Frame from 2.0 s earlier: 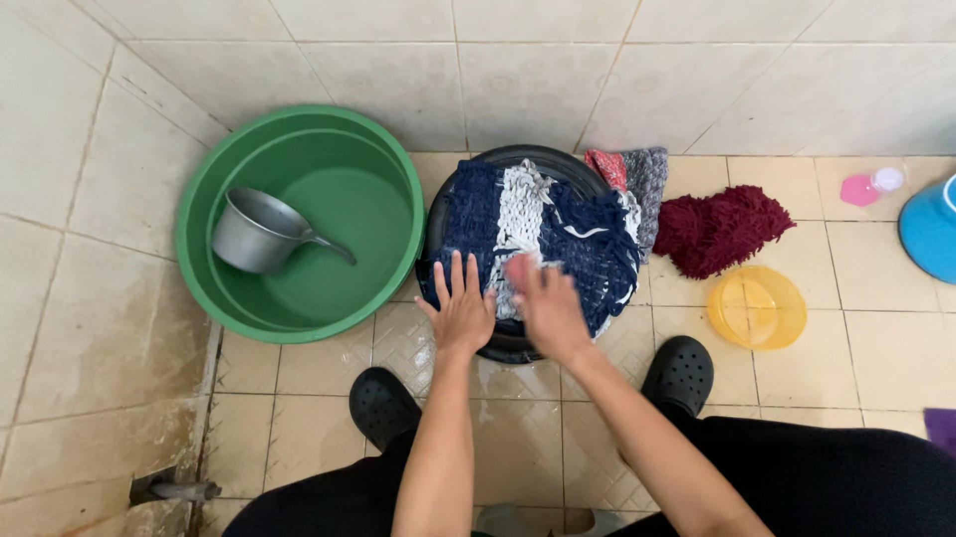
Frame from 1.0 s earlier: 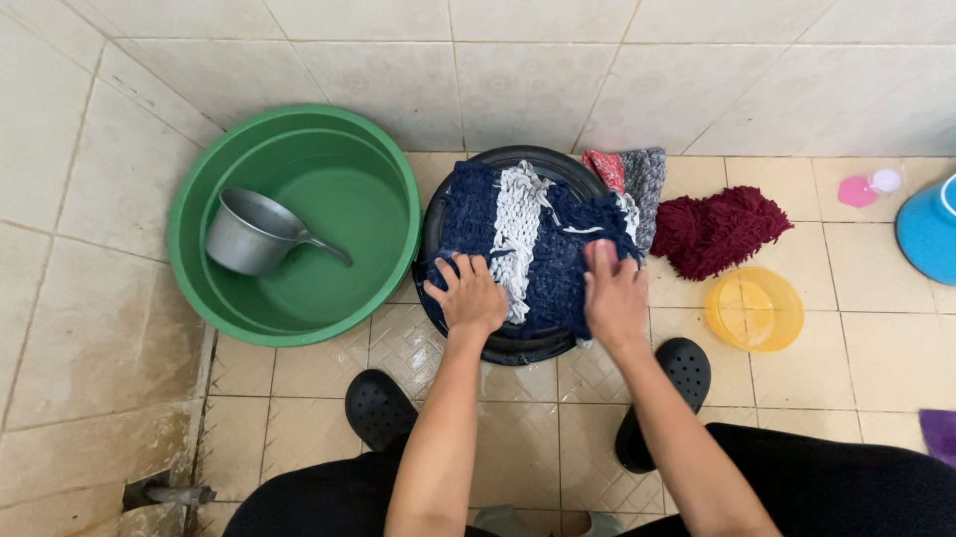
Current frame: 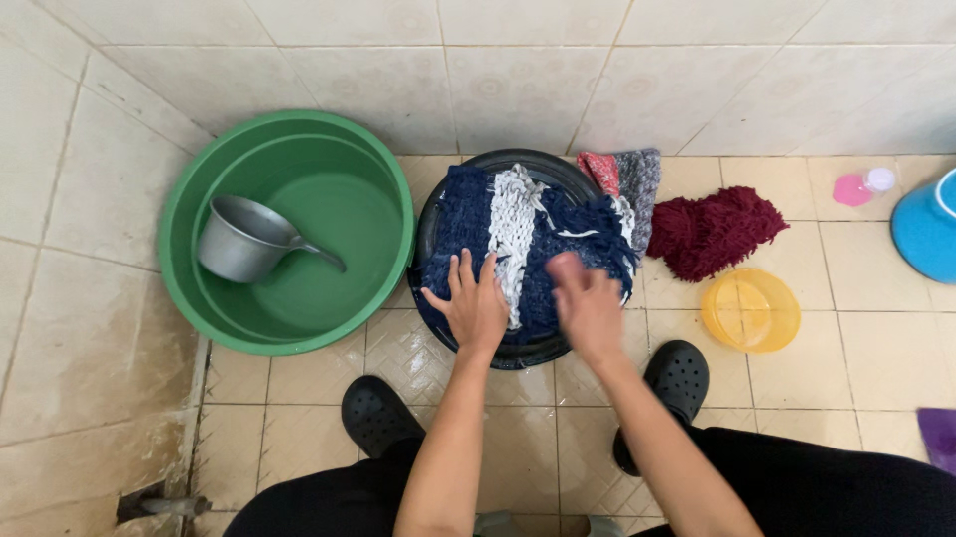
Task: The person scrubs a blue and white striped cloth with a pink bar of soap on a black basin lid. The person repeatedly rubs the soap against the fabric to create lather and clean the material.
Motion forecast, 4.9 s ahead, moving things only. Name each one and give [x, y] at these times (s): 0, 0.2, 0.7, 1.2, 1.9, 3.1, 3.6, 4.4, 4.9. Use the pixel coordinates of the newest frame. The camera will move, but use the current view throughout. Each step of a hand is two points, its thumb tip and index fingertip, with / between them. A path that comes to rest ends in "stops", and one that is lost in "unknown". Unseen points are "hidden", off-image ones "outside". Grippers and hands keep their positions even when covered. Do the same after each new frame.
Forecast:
pink soap-shaped scrub brush: [566, 272] [594, 257] [590, 261] [553, 284] [583, 268] [526, 218] [502, 246] [506, 214] [501, 240]
left hand: [497, 281]/[490, 256] [497, 282]/[491, 256] [495, 284]/[492, 257] [497, 282]/[486, 257] [493, 283]/[484, 255] [516, 279]/[470, 233] [507, 279]/[469, 229] [518, 278]/[471, 232] [507, 271]/[469, 225]
right hand: [559, 294]/[561, 265] [583, 278]/[589, 251] [580, 282]/[585, 254] [547, 305]/[546, 278] [573, 287]/[580, 259] [525, 242]/[527, 222] [505, 274]/[499, 248] [508, 236]/[506, 216] [502, 269]/[498, 240]

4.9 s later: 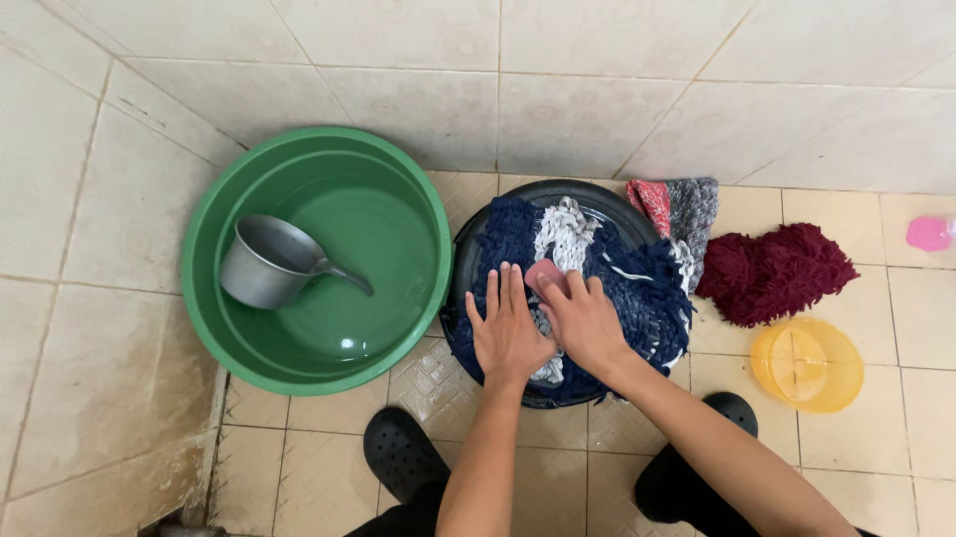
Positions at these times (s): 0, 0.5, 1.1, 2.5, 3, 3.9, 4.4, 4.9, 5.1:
pink soap-shaped scrub brush: [545, 279] [562, 229] [568, 209] [539, 266] [594, 240] [629, 307] [684, 311] [689, 294] [673, 278]
left hand: [549, 311]/[511, 262] [560, 321]/[513, 266] [559, 318]/[511, 265] [552, 316]/[509, 264] [558, 318]/[512, 267] [551, 313]/[517, 273] [532, 299]/[488, 268] [494, 271]/[479, 264] [475, 266]/[464, 258]
right hand: [544, 310]/[541, 279] [551, 253]/[559, 227] [560, 233]/[567, 209] [535, 293]/[539, 261] [579, 263]/[592, 238] [613, 328]/[630, 302] [646, 323]/[684, 320] [664, 312]/[695, 304] [660, 297]/[684, 288]

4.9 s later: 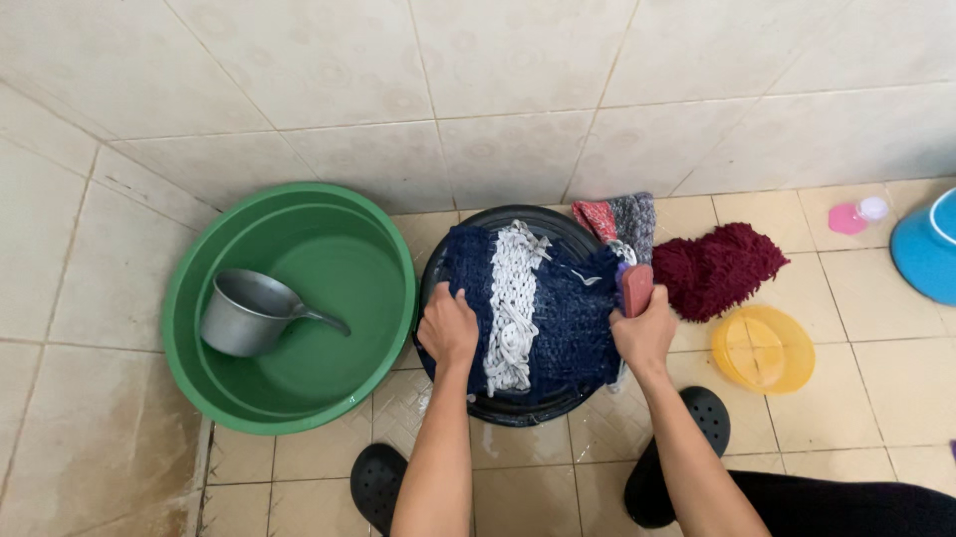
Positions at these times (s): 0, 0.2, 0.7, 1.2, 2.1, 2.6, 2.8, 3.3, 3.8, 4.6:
pink soap-shaped scrub brush: [636, 289] [618, 275] [606, 268] [574, 243] [577, 240] [529, 263] [575, 223] [563, 294] [536, 325] [561, 326]
left hand: [459, 291]/[446, 286] [440, 287]/[430, 282] [476, 303]/[460, 282] [505, 306]/[489, 279] [503, 323]/[506, 290] [504, 314]/[495, 294] [504, 316]/[496, 295] [503, 317]/[493, 297] [506, 324]/[494, 294] [512, 353]/[492, 310]
right hand: [618, 309]/[643, 298] [610, 294]/[629, 284] [597, 286]/[619, 269] [580, 256]/[590, 238] [564, 259]/[581, 237] [524, 284]/[533, 254] [562, 240]/[578, 217] [553, 316]/[566, 285] [530, 346]/[541, 321] [553, 349]/[559, 319]

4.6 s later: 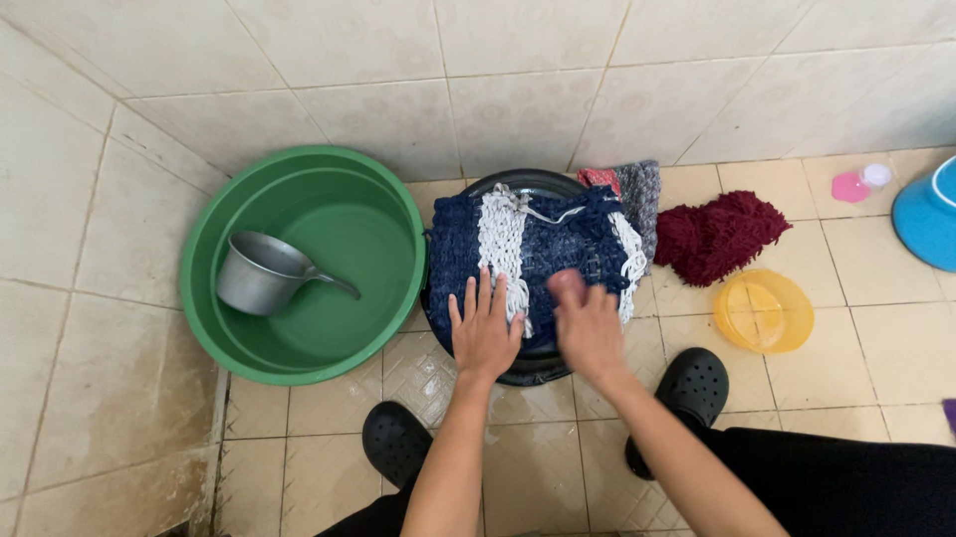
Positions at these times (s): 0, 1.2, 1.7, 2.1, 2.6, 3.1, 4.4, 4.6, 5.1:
pink soap-shaped scrub brush: [568, 289] [591, 295] [559, 312] [561, 311] [600, 296] [616, 281] [570, 305] [554, 315] [545, 321]
right hand: [560, 311]/[566, 283] [581, 317]/[586, 286] [552, 337]/[554, 309] [553, 338]/[556, 308] [588, 315]/[595, 289] [605, 300]/[614, 271] [562, 327]/[566, 303] [548, 339]/[547, 310] [540, 347]/[541, 318]

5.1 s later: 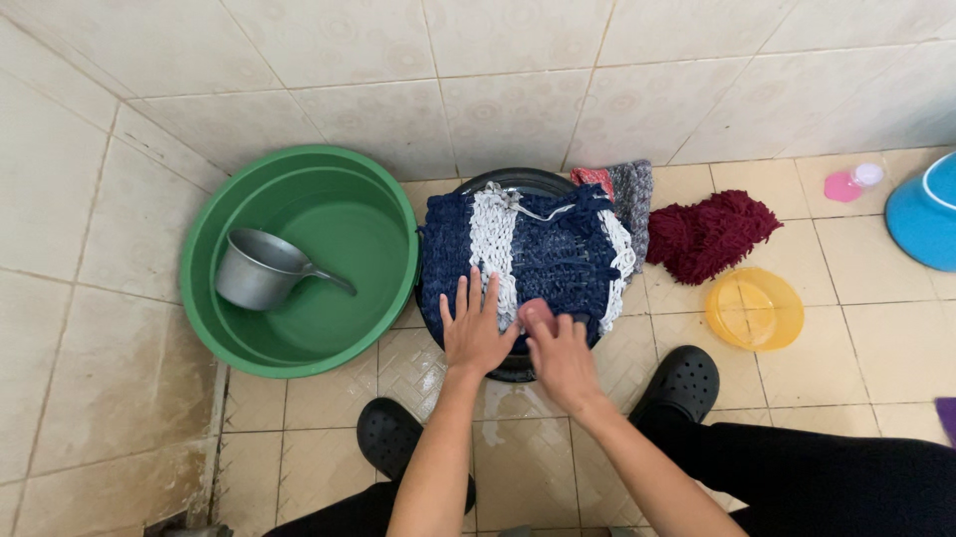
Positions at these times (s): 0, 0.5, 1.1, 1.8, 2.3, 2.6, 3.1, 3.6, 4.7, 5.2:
pink soap-shaped scrub brush: [536, 318] [538, 311] [530, 313] [557, 307] [535, 317] [596, 285] [565, 295] [538, 305] [543, 306] [565, 299]
right hand: [531, 343]/[532, 315] [537, 334]/[538, 307] [526, 340]/[525, 308] [547, 331]/[550, 302] [529, 344]/[532, 312] [579, 306]/[590, 278] [557, 318]/[562, 287] [534, 332]/[537, 304] [540, 332]/[543, 299] [556, 321]/[560, 291]

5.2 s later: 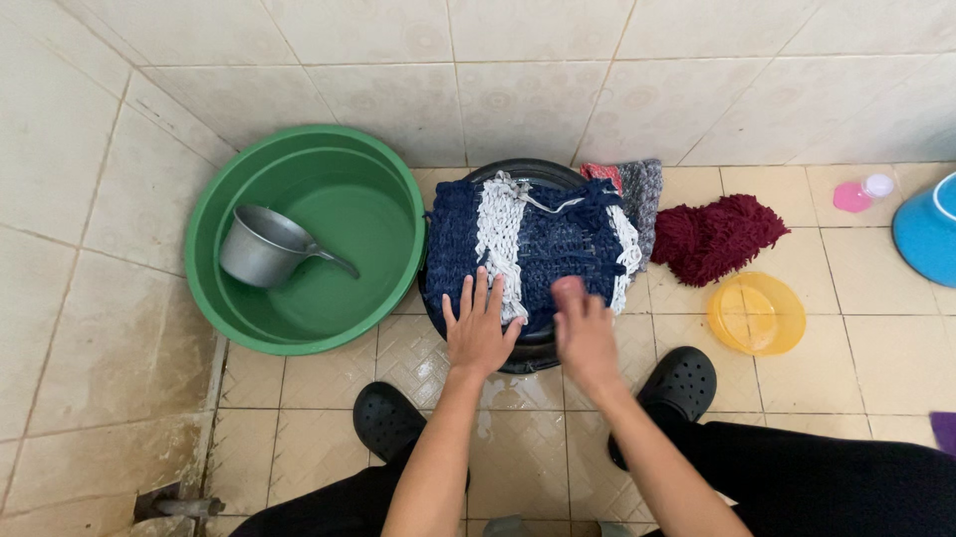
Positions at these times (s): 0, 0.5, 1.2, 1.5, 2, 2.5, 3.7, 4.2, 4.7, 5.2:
pink soap-shaped scrub brush: [569, 295] [597, 283] [565, 289] [571, 287] [551, 296] [537, 304] [550, 282] [597, 268] [581, 271] [544, 275]
left hand: [520, 323]/[498, 274] [520, 322]/[497, 274] [517, 320]/[499, 276] [517, 319]/[499, 277] [516, 307]/[497, 278] [510, 296]/[497, 286] [510, 290]/[498, 279] [502, 283]/[493, 279] [504, 284]/[492, 250] [508, 269]/[497, 243]
right hand: [559, 317]/[564, 287] [583, 303]/[594, 274] [554, 311]/[562, 284] [561, 309]/[569, 282] [548, 321]/[551, 292] [534, 329]/[538, 303] [539, 308]/[545, 278] [582, 288]/[593, 258] [569, 292]/[578, 264] [537, 300]/[540, 270]

